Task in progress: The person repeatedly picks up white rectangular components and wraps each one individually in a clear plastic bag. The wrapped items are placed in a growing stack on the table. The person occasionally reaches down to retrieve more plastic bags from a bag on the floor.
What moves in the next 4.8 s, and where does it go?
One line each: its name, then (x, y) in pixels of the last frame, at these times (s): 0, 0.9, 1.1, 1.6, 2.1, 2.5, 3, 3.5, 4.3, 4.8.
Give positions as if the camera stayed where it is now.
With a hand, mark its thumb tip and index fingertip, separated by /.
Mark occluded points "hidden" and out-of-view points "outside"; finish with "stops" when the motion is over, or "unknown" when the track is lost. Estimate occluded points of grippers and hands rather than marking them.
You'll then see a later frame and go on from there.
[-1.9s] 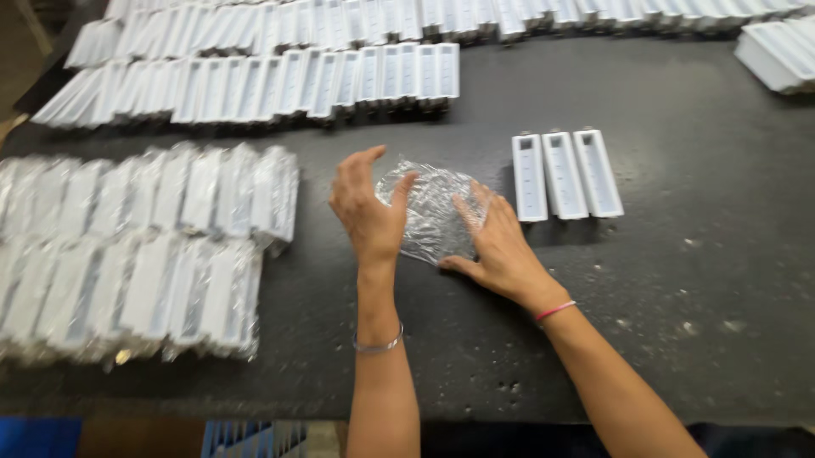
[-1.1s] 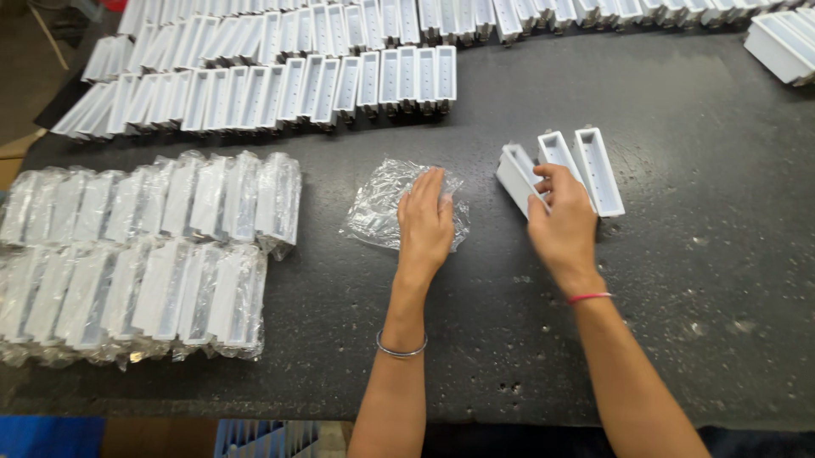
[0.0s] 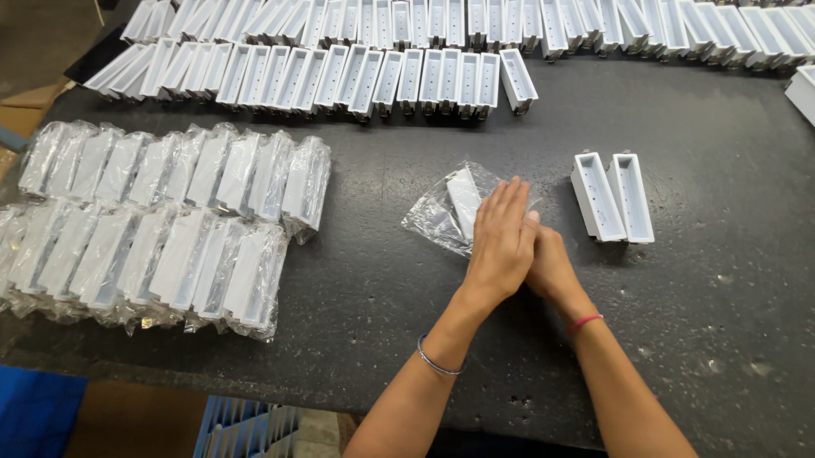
white rectangular component: (466, 204) (479, 252) (468, 288) (482, 299) (495, 253) (501, 262) (523, 301) (533, 236) (506, 264) (520, 256)
clear plastic bag: (452, 211) (479, 236) (467, 284) (476, 299) (490, 235) (485, 248) (490, 298) (513, 215) (497, 251) (513, 246)
left hand: (531, 215)/(522, 184) (481, 218)/(476, 184) (496, 245)/(472, 207) (510, 278)/(489, 262) (480, 196)/(466, 194) (437, 176)/(423, 179) (488, 229)/(494, 218) (494, 234)/(484, 201) (488, 212)/(477, 206) (513, 229)/(514, 211)
right hand: (510, 240)/(508, 231) (488, 258)/(485, 240) (500, 284)/(489, 269) (530, 234)/(527, 223) (506, 245)/(499, 219) (511, 250)/(499, 230) (519, 271)/(494, 256) (553, 219)/(535, 208) (513, 248)/(500, 233) (525, 240)/(514, 223)

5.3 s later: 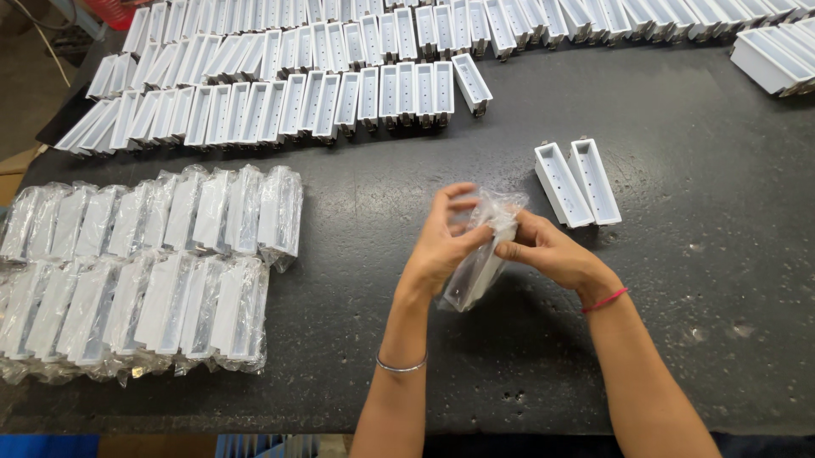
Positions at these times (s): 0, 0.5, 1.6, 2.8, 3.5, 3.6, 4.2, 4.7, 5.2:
white rectangular component: (478, 261) (464, 242) (488, 226) (496, 223) (501, 228) (501, 228) (493, 223) stops
clear plastic bag: (479, 251) (472, 227) (494, 217) (501, 216) (506, 222) (507, 223) (495, 221) stops
left hand: (493, 229)/(470, 190) (483, 214)/(472, 190) (495, 224)/(480, 202) (491, 227)/(505, 195) (495, 232)/(515, 210) (495, 232)/(515, 211) (488, 230)/(497, 194) (489, 228)/(501, 201) (485, 225)/(494, 197)
right hand: (499, 247)/(486, 211) (529, 200)/(520, 180) (515, 213)/(508, 195) (514, 199)/(506, 202) (531, 185)/(505, 206) (529, 191)/(503, 209) (508, 209)/(496, 201) (509, 203)/(505, 193) (506, 217)/(498, 197)

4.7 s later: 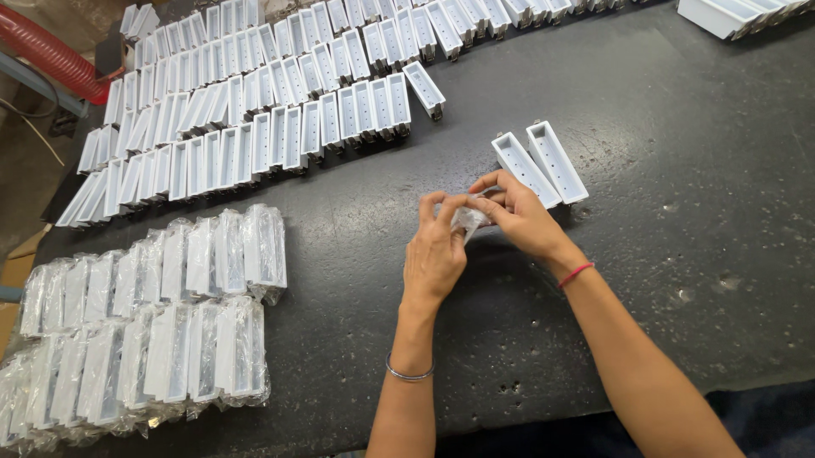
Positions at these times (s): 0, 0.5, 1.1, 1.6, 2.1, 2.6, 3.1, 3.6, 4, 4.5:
white rectangular component: (465, 223) (460, 222) (466, 223) (463, 223) (466, 224) (468, 227) (461, 220) (467, 209) (465, 216) (179, 342)
clear plastic bag: (466, 220) (461, 219) (465, 222) (464, 220) (466, 222) (468, 225) (461, 219) (467, 209) (467, 214) (179, 342)
left hand: (460, 228)/(466, 201) (456, 226)/(458, 198) (462, 230)/(462, 197) (457, 224)/(465, 196) (462, 225)/(452, 198) (462, 228)/(472, 201) (457, 223)/(453, 200) (466, 219)/(452, 192) (481, 236)/(450, 196) (245, 312)/(192, 291)
right hand: (475, 201)/(472, 191) (473, 215)/(466, 196) (476, 206)/(471, 202) (487, 200)/(469, 197) (479, 210)/(467, 199) (481, 209)/(479, 203) (474, 219)/(470, 205) (472, 206)/(480, 199) (477, 194)/(486, 185) (456, 221)/(449, 204)

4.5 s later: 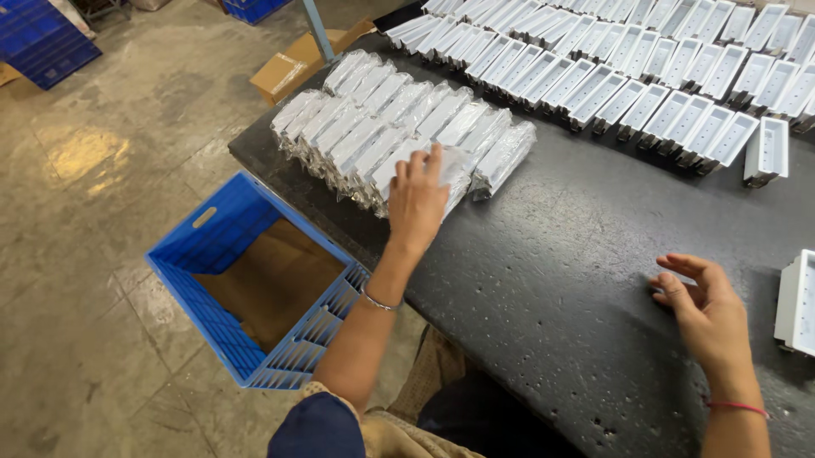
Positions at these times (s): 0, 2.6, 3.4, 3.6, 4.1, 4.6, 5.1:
white rectangular component: (405, 165) hidden (410, 183) stops
clear plastic bag: (405, 165) hidden (410, 183) stops
clear plastic bag: hidden outside (669, 259) (667, 248) (658, 242) (640, 226) (668, 261)
left hand: (448, 186)/(437, 143) (628, 227)/(636, 208) (622, 215)/(619, 218) (612, 208)/(608, 214) (610, 205)/(603, 212) (576, 192)/(572, 198) (614, 213)/(605, 218)
right hand: (667, 274)/(671, 258) outside (751, 276)/(766, 280) (767, 273)/(767, 277) (685, 282)/(685, 266) (709, 266)/(735, 244) (676, 286)/(668, 261)

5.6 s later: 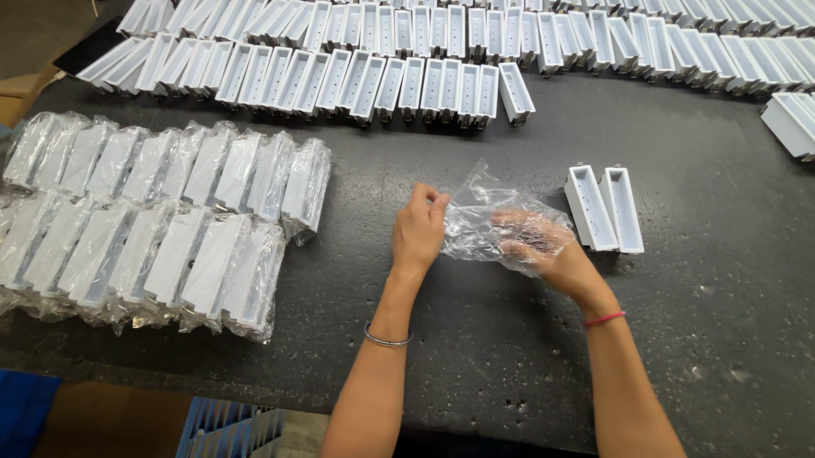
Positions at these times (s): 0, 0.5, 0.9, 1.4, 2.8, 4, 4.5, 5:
white rectangular component: (590, 209) (590, 209) (590, 209) (590, 209) (516, 230) (486, 193) (478, 201) (474, 201)
clear plastic bag: (499, 223) (494, 235) (458, 228) (437, 215) (444, 202) (476, 203) (485, 205) (490, 206)
left hand: (445, 194)/(437, 199) (447, 200)/(434, 203) (410, 198)/(401, 204) (380, 186)/(361, 184) (501, 218)/(501, 193) (517, 254)/(515, 229) (514, 259)/(518, 238) (455, 215)/(465, 204)
right hand: (496, 250)/(492, 213) (476, 269)/(483, 213) (476, 292)/(487, 215) (527, 224)/(532, 206) (528, 221)/(513, 223) (506, 233)/(503, 221) (521, 265)/(502, 233) (480, 243)/(487, 214)

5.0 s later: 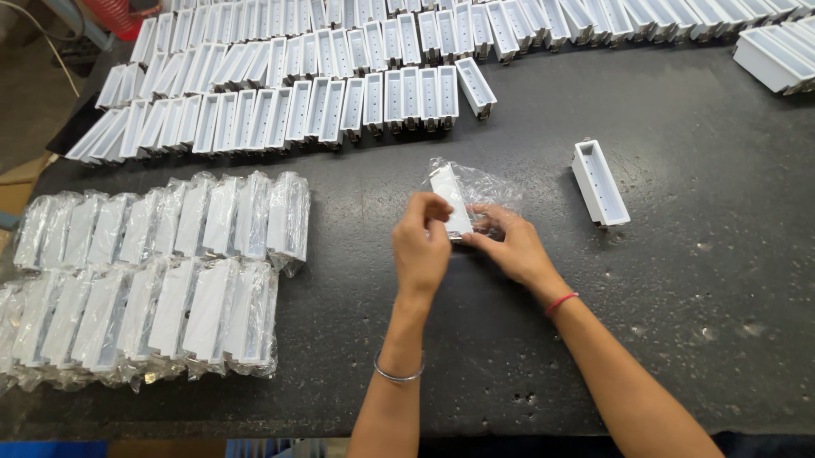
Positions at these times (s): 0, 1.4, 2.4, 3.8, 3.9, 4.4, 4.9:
white rectangular component: (450, 201) (457, 264) (485, 295) (475, 257) (479, 255) (478, 257) (470, 261)
clear plastic bag: (471, 201) (457, 249) (462, 286) (473, 245) (476, 244) (478, 241) (469, 243)
left hand: (434, 218)/(442, 205) (446, 214)/(434, 221) (451, 231)/(452, 216) (457, 212)/(448, 206) (465, 222)/(459, 207) (478, 226)/(470, 207) (486, 227)/(466, 196)
right hand: (468, 240)/(471, 210) (504, 216)/(499, 203) (483, 269)/(464, 255) (483, 238)/(473, 220) (485, 235)/(475, 218) (489, 234)/(477, 214) (484, 243)/(472, 220)

